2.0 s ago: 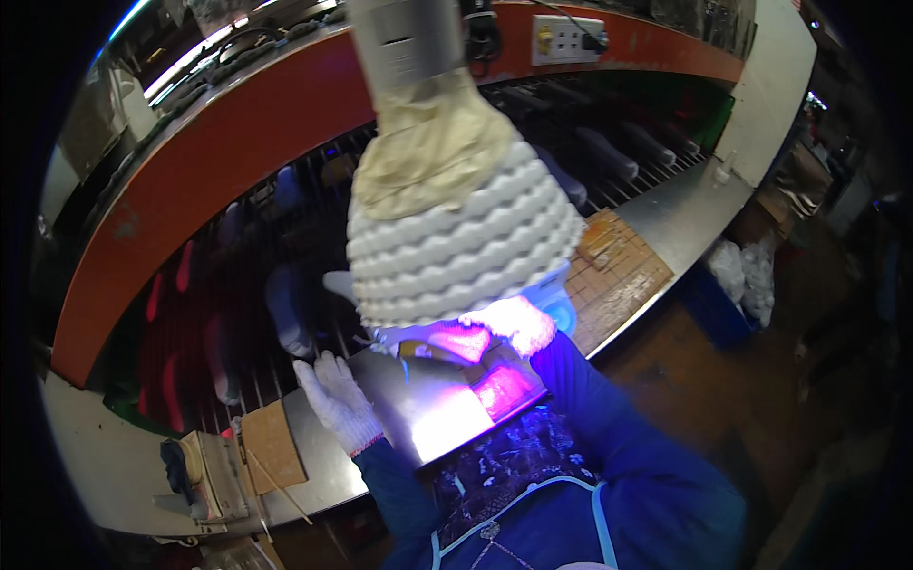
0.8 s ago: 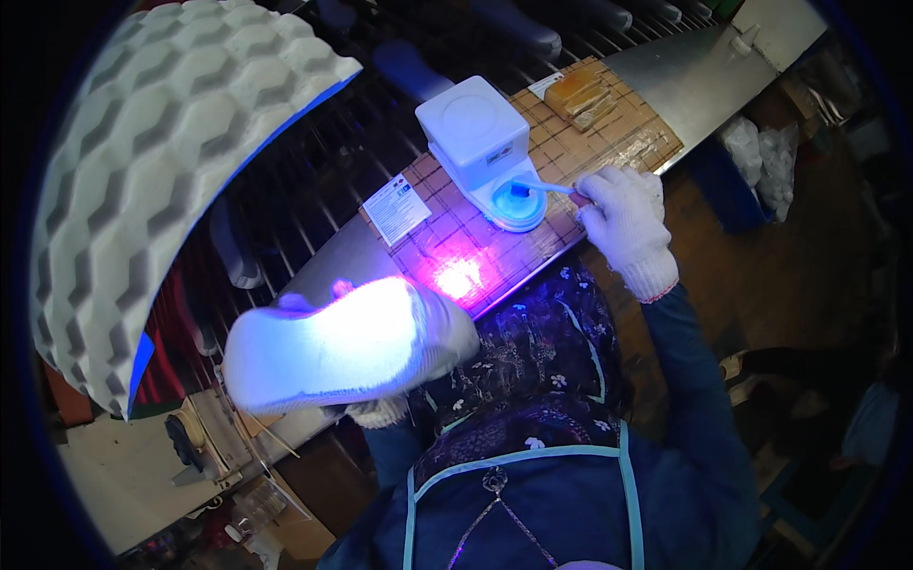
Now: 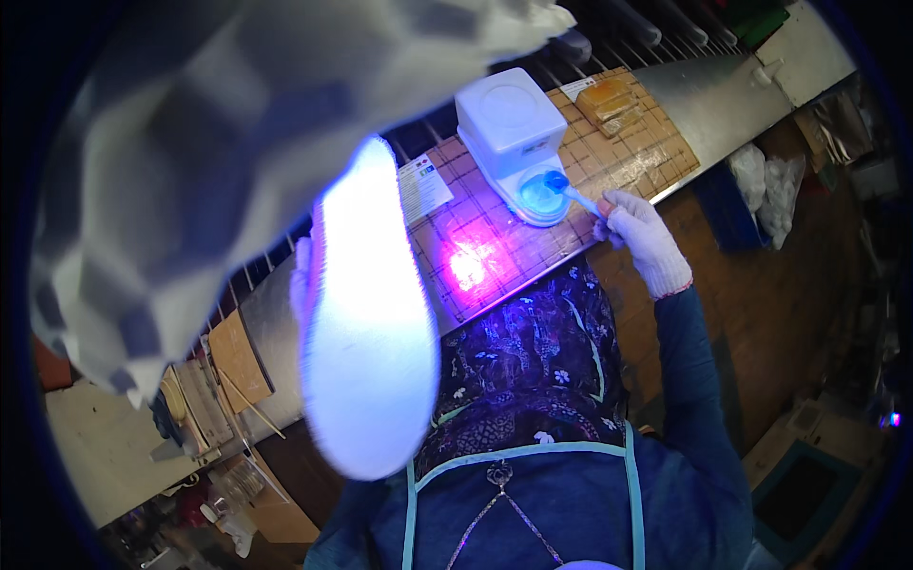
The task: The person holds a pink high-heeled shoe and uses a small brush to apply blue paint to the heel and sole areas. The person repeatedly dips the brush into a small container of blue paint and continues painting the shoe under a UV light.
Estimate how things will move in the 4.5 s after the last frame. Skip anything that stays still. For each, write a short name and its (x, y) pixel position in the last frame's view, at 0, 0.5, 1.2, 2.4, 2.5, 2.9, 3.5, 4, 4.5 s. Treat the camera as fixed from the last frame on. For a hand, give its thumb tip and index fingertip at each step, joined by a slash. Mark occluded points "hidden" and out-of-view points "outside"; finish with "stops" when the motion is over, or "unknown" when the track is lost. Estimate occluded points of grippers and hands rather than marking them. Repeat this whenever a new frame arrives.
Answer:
pink knit shoe with white sole: (365, 311) (450, 291) (463, 279) (451, 277) (451, 277) (442, 273) (432, 264) stops
small brush: (579, 199) (520, 226) (536, 171) (535, 153) (537, 149) (493, 176) (496, 195) (495, 183) (491, 196)
left hand: (354, 279)/(330, 256) (386, 245)/(370, 227) (431, 282)/(436, 265) (407, 265)/(416, 236) (408, 265)/(416, 236) (406, 261)/(412, 233) (392, 246)/(394, 217) (392, 243)/(392, 219) (387, 239)/(389, 219)
right hand: (597, 210)/(594, 216) (544, 241)/(550, 229) (514, 169)/(514, 160) (538, 170)/(536, 159) (540, 162)/(537, 152) (535, 175)/(527, 161) (535, 189)/(528, 175) (540, 186)/(535, 174) (530, 195)/(525, 179)

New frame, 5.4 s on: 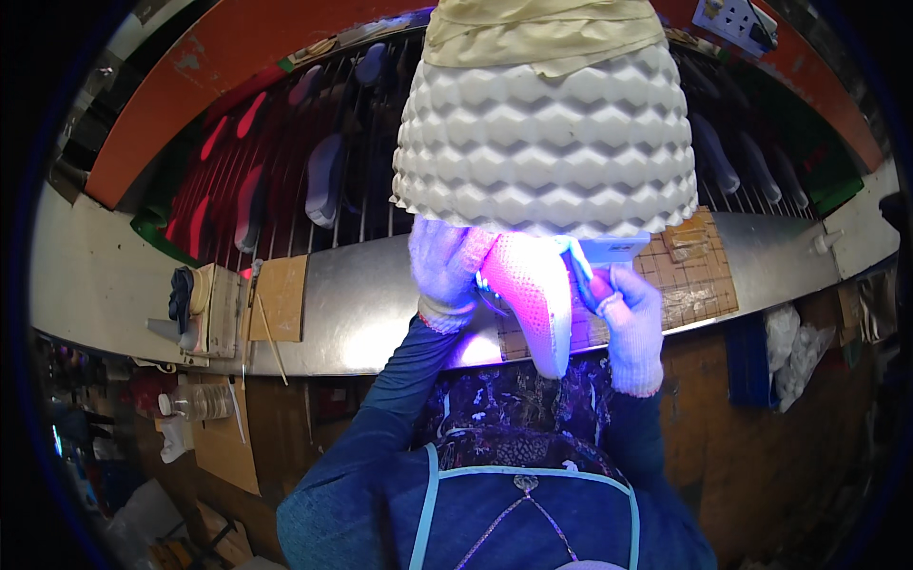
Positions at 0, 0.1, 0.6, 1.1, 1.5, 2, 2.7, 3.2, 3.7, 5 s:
pink knit shoe with white sole: (529, 288) (525, 286) (517, 286) (517, 287) (518, 287) (512, 278) (517, 266) (512, 261) (514, 262) (524, 226)
small brush: (583, 269) (580, 282) (577, 304) (576, 271) (583, 257) (579, 282) (583, 274) (583, 298) (579, 260) (604, 250)
left hand: (494, 245)/(491, 233) (485, 243)/(482, 236) (474, 248)/(478, 243) (486, 256)/(501, 240) (485, 260)/(508, 245) (481, 250)/(496, 234) (476, 227)/(485, 212) (456, 226)/(454, 225) (463, 224)/(463, 222) (483, 240)/(473, 205)
right hand: (593, 290)/(588, 287) (590, 310)/(585, 305) (587, 330)/(592, 325) (599, 310)/(605, 296) (612, 290)/(611, 272) (594, 302)/(597, 287) (590, 298)/(595, 292) (594, 324)/(599, 319) (597, 287)/(602, 278) (612, 275)/(617, 266)

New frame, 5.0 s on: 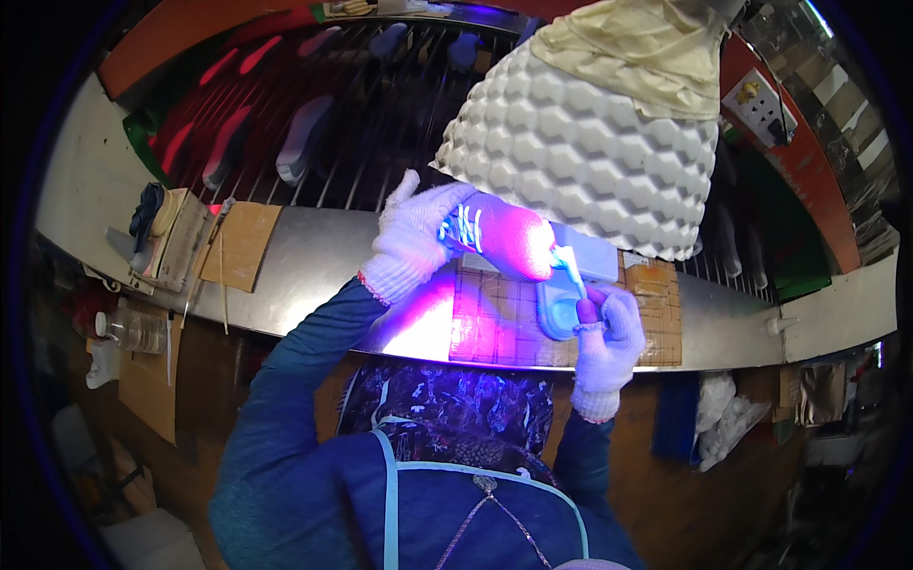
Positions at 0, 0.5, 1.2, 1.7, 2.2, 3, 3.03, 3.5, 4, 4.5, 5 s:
pink knit shoe with white sole: (505, 237) (523, 251) (503, 319) (451, 324) (470, 325) (485, 331) (485, 330) (489, 328) (489, 323) (497, 316) (497, 295)
small brush: (576, 278) (596, 253) (571, 335) (584, 327) (572, 329) (563, 282) (564, 282) (576, 284) (561, 307) (561, 305) (547, 323)
left hand: (462, 238)/(462, 203) (494, 309)/(489, 255) (484, 363)/(502, 327) (402, 268)/(444, 262) (442, 259)/(471, 264) (479, 313)/(477, 266) (479, 315)/(477, 267) (483, 315)/(484, 267) (495, 295)/(494, 263) (501, 277)/(507, 252) (500, 237)/(507, 238)
right hand: (578, 303)/(585, 295) (592, 270)/(601, 265) (569, 350)/(577, 347) (601, 352)/(602, 344) (584, 348)/(589, 346) (564, 306)/(572, 295) (566, 302)/(574, 293) (576, 297)/(585, 291) (571, 319)/(583, 312) (569, 323)/(580, 314) (556, 337)/(569, 328)

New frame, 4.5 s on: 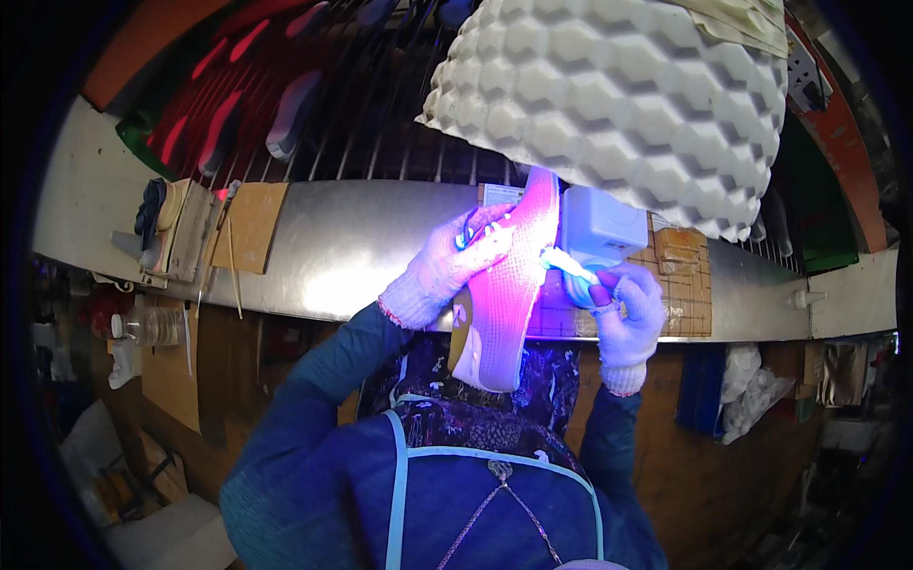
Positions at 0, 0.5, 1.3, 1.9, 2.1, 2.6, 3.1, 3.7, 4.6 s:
pink knit shoe with white sole: (506, 285) (504, 263) (487, 254) (488, 258) (493, 253) (501, 231) (513, 231) (507, 220) (494, 209)
small brush: (578, 271) (562, 291) (572, 319) (556, 290) (562, 283) (582, 291) (598, 280) (601, 258) (592, 245)
left hand: (508, 243)/(516, 214) (503, 199)/(515, 199) (473, 215)/(469, 189) (479, 228)/(467, 193) (484, 221)/(476, 188) (489, 185)/(490, 170) (486, 182)/(505, 190) (468, 181)/(489, 192) (452, 171)/(475, 176)
right hand: (586, 290)/(598, 281) (573, 306)/(586, 297) (584, 340)/(593, 348) (574, 317)/(587, 318) (581, 308)/(595, 309) (594, 308)/(612, 310) (612, 298)/(624, 291) (624, 295)/(637, 294) (608, 274)/(620, 265)

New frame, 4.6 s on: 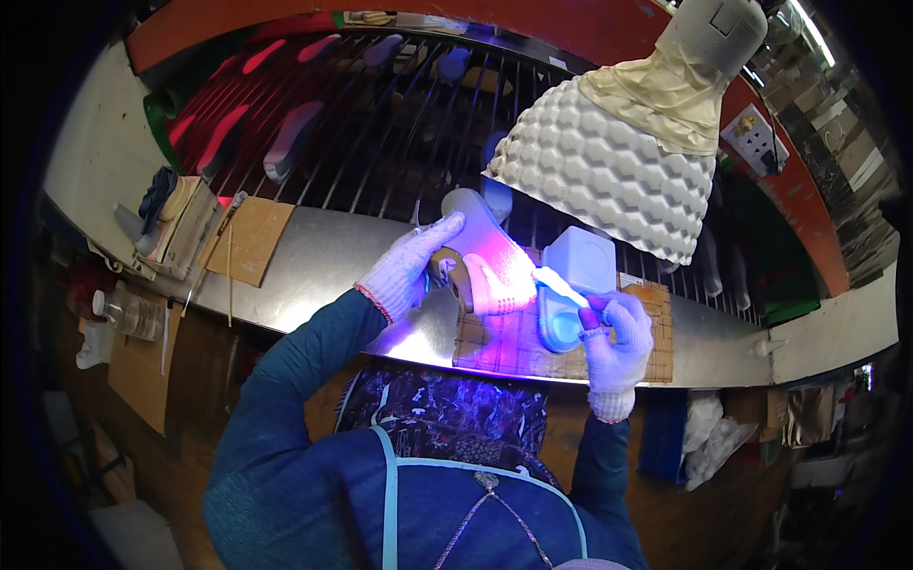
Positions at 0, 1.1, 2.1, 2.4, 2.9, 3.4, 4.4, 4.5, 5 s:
pink knit shoe with white sole: (485, 256) (504, 313) (500, 370) (501, 368) (498, 374) (495, 377) (498, 378) (500, 379) (504, 383)
small brush: (568, 292) (580, 286) (558, 315) (557, 312) (537, 346) (535, 368) (554, 356) (556, 351) (564, 333)
left hand: (454, 219)/(471, 227) (474, 312)/(483, 346) (490, 378)/(509, 415) (487, 374)/(505, 411) (485, 377)/(495, 410) (487, 382)/(491, 405) (488, 381)/(500, 417) (488, 382)/(501, 415) (489, 388)/(509, 422)
right hand: (580, 317)/(591, 310) (602, 292)/(610, 278) (583, 327)/(590, 319) (584, 328)/(591, 322) (546, 362)/(551, 359) (544, 381)/(551, 376) (569, 377)/(579, 375) (572, 371)/(582, 370) (591, 354)/(600, 354)

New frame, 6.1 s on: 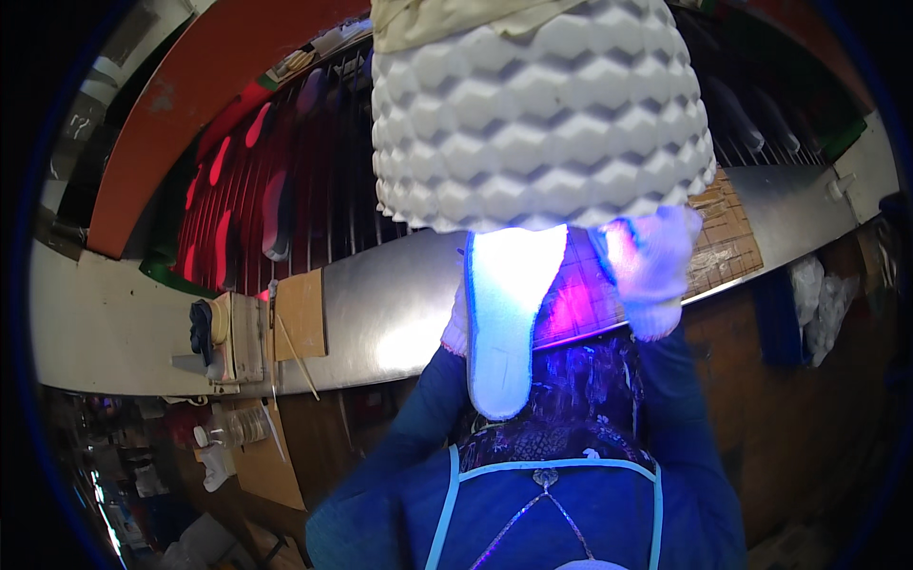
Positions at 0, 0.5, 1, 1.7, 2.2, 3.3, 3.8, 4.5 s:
pink knit shoe with white sole: (506, 311) (479, 355) (508, 313) (482, 283) (351, 209) (340, 187) stops
small brush: (601, 249) (673, 293) (634, 274) (520, 199) (547, 263) (475, 119) (563, 277) (522, 313)
pink knit shoe with white sole: (473, 184) (473, 184) (473, 184) (473, 184) (473, 184) (418, 162) (434, 320) (489, 361)
left hand: (491, 263)/(516, 263) (486, 268)/(510, 269) (498, 259)/(521, 259) (473, 274)/(495, 269) (338, 219)/(355, 207) (367, 203)/(375, 200) (447, 299)/(486, 280) (457, 349)/(498, 336)
right hand: (606, 227)/(609, 225) (673, 301)/(681, 301) (653, 290)/(657, 292) (557, 238)/(556, 228) (556, 285)/(543, 287) (473, 148)/(491, 140) (554, 294)/(555, 283) (552, 346)/(546, 334)

